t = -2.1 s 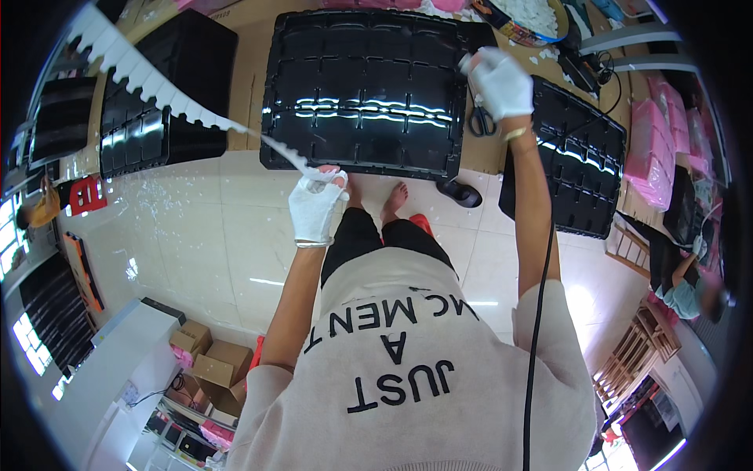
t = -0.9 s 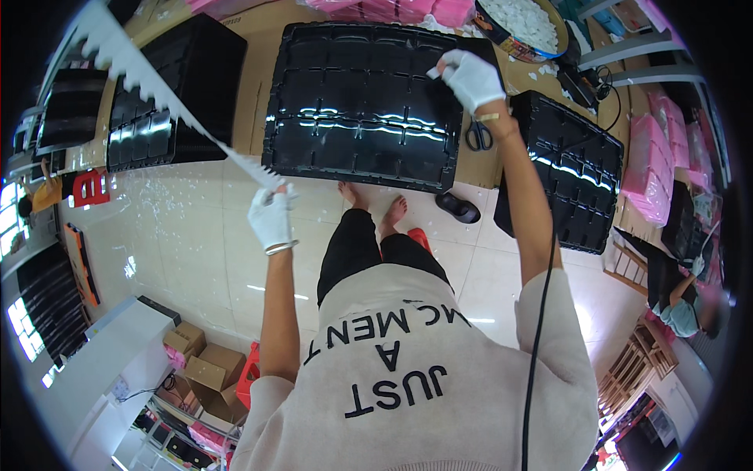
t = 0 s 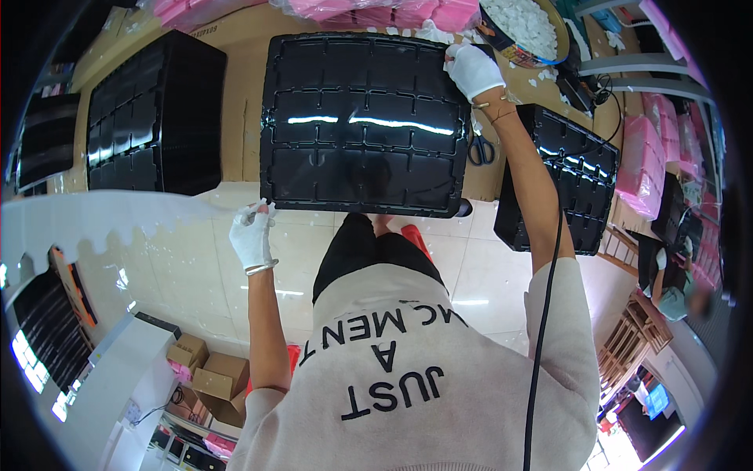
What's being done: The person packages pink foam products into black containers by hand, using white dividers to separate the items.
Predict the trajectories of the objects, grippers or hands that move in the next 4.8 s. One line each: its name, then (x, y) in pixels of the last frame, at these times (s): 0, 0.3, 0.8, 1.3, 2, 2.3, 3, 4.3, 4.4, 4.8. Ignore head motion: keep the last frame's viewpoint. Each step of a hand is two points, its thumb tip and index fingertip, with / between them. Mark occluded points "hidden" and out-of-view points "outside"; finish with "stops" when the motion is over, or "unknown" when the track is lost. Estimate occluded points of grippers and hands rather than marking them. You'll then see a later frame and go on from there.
white notched strip: (124, 212) (124, 165) (156, 120) (173, 121) (107, 198) (148, 91) (154, 107) stops
pink slotted foam sheet: hidden hidden hidden hidden hidden hidden outside outside outside (371, 64)
left hand: (266, 206)/(262, 204) (270, 205)/(264, 203) (276, 202)/(271, 200) (288, 183)/(292, 182) (237, 167)/(233, 174) (244, 169)/(232, 175) (306, 51)/(311, 35) outside outside (277, 115)/(281, 109)
right hand: (449, 60)/(449, 58) (448, 63)/(449, 63) (455, 43)/(453, 43) (310, 181)/(311, 175) (301, 51)/(306, 48) (305, 56)/(306, 52) (489, 12)/(487, 4) outside outside (464, 121)/(463, 118)

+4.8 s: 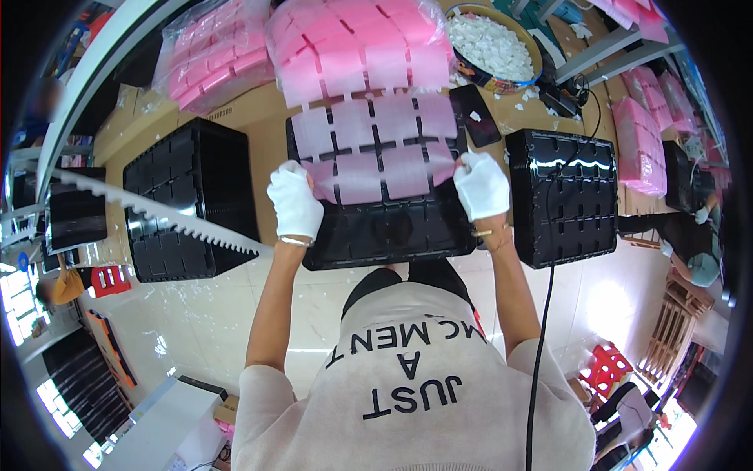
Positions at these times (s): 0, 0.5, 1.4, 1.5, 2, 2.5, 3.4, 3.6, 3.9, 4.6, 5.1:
black plastic tray: (380, 188) (380, 188) (380, 188) (380, 188) (380, 188) (380, 188) (380, 188) (380, 188) (380, 188) (384, 186) (164, 212)
pink slotted foam sheet: (374, 135) (378, 183) (380, 181) (381, 180) (379, 182) (379, 182) (381, 181) (381, 181) (381, 181) (383, 184) hidden
left hand: (303, 190)/(306, 184) (312, 233)/(313, 223) (374, 163)/(362, 132) (377, 163)/(360, 131) (335, 163)/(310, 136) (334, 185)/(310, 158) (358, 265)/(336, 231) (347, 268)/(324, 236) (347, 277)/(325, 246) (363, 273)/(329, 230) (194, 340)/(180, 332)
right hand: (462, 166)/(461, 163) (458, 225)/(459, 223) (383, 154)/(394, 124) (399, 152)/(415, 122) (410, 149)/(435, 120) (403, 199)/(422, 164) (419, 254)/(435, 224) (428, 254)/(446, 227) (432, 261)/(445, 235) (457, 258)/(454, 246) (450, 274)/(495, 217)

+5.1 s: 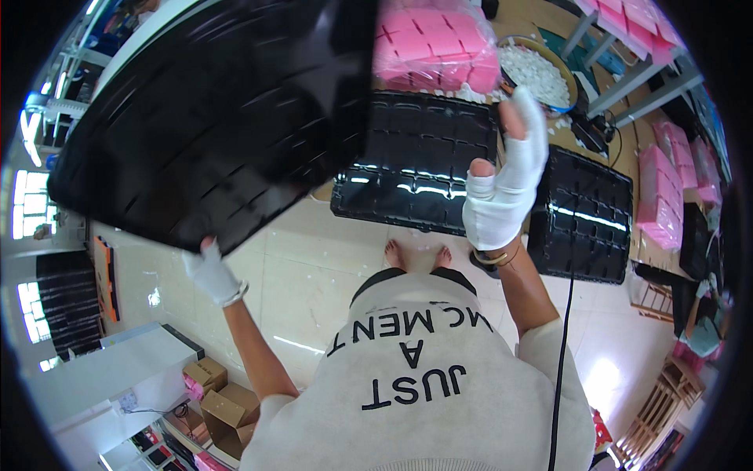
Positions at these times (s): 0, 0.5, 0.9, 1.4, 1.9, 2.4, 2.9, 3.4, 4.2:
white notched strip: (290, 92) (290, 92) (290, 92) (290, 92) (270, 107) (257, 129) (254, 119) (231, 105) (196, 162)
black plastic tray: (229, 118) (206, 158) (224, 136) (214, 151) (225, 136) stops
left hand: (207, 235)/(196, 224) (198, 205)/(211, 201) (232, 192)/(212, 198) (239, 207)/(216, 204) (284, 220)/(283, 206) (335, 226)/(334, 219) (343, 212)/(344, 211) (312, 214)/(311, 220) (315, 223)/(312, 225)
right hand: (466, 150)/(498, 99) (374, 126)/(366, 112) (279, 118)/(270, 104) (267, 125)/(255, 111) (309, 180)/(310, 181) (315, 198)/(311, 193) (356, 210)/(360, 212) (374, 126)/(377, 126) (375, 105)/(378, 103)

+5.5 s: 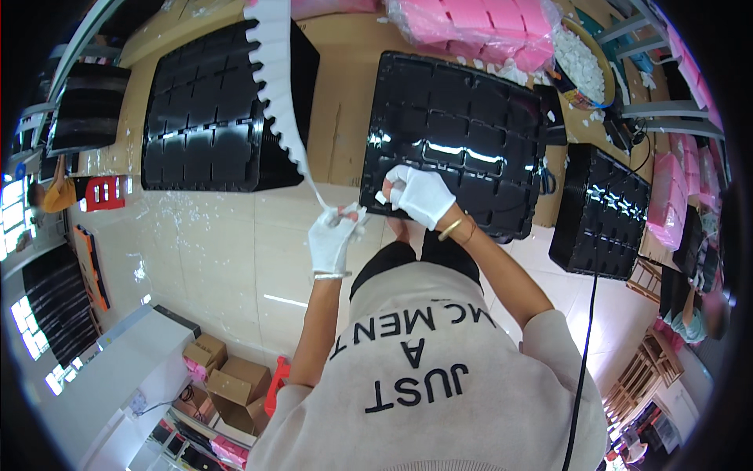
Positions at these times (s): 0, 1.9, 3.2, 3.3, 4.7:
white notched strip: (279, 94) (284, 93) (200, 219) (200, 219) (315, 137)
left hand: (353, 215)/(350, 207) (366, 219)/(361, 212) (369, 242)/(363, 244) (371, 242)/(365, 244) (449, 232)/(446, 228)
right hand: (386, 192)/(387, 186) (390, 214)/(391, 212) (510, 217)/(512, 216) (509, 216)/(511, 215) (468, 231)/(467, 228)

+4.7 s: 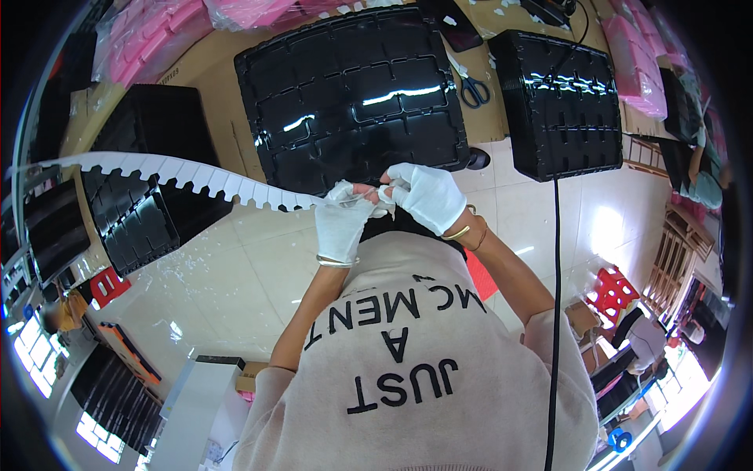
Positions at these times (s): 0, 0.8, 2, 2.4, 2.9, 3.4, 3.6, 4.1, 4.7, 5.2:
white notched strip: (200, 177) (198, 355) (68, 200) stops
pink slotted foam sheet: hidden outside outside outside outside outside outside outside (314, 22) (340, 88)
left hand: (375, 195)/(372, 191) (279, 242)/(278, 247) (284, 82)/(286, 77) (251, 10)/(241, 6) outside outside outside outside (257, 83)/(258, 81) (290, 147)/(294, 144)
right hand: (389, 188)/(390, 184) (407, 32)/(415, 29) outside outside outside outside outside outside (426, 68)/(426, 69) (441, 133)/(439, 128)

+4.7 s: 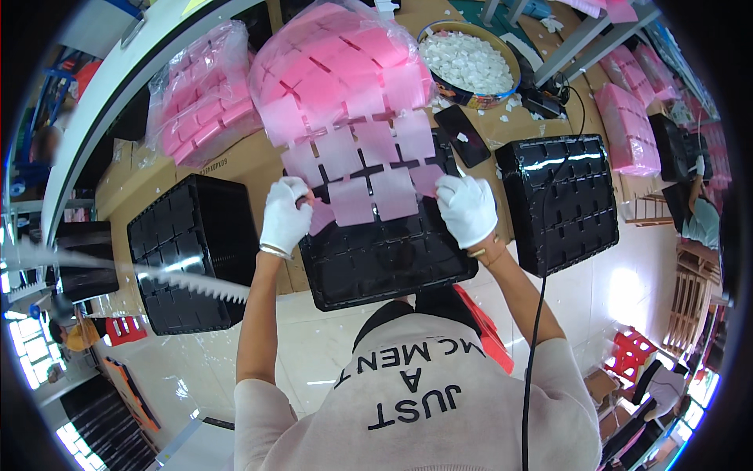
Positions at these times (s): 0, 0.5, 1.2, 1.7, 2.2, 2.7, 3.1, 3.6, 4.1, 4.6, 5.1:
pink slotted foam sheet: (355, 153) (375, 213) (380, 220) stops
left hand: (306, 199)/(306, 197) (331, 256)/(334, 254) (351, 244)/(342, 221) (358, 197)/(331, 171) (343, 202)/(314, 180) (330, 220)/(304, 199) (332, 264)/(314, 240) (319, 273)/(306, 250) (351, 245)/(326, 222) (349, 246)/(327, 222) (381, 289)/(379, 259)
right hand: (444, 195)/(444, 196) (455, 249)/(454, 245) (429, 250)/(434, 216) (403, 176)/(423, 148) (400, 170)/(417, 144) (409, 192)/(422, 162) (417, 256)/(418, 228) (412, 258)/(409, 234) (381, 235)/(389, 203) (423, 222)/(436, 195) (402, 280)/(404, 252)

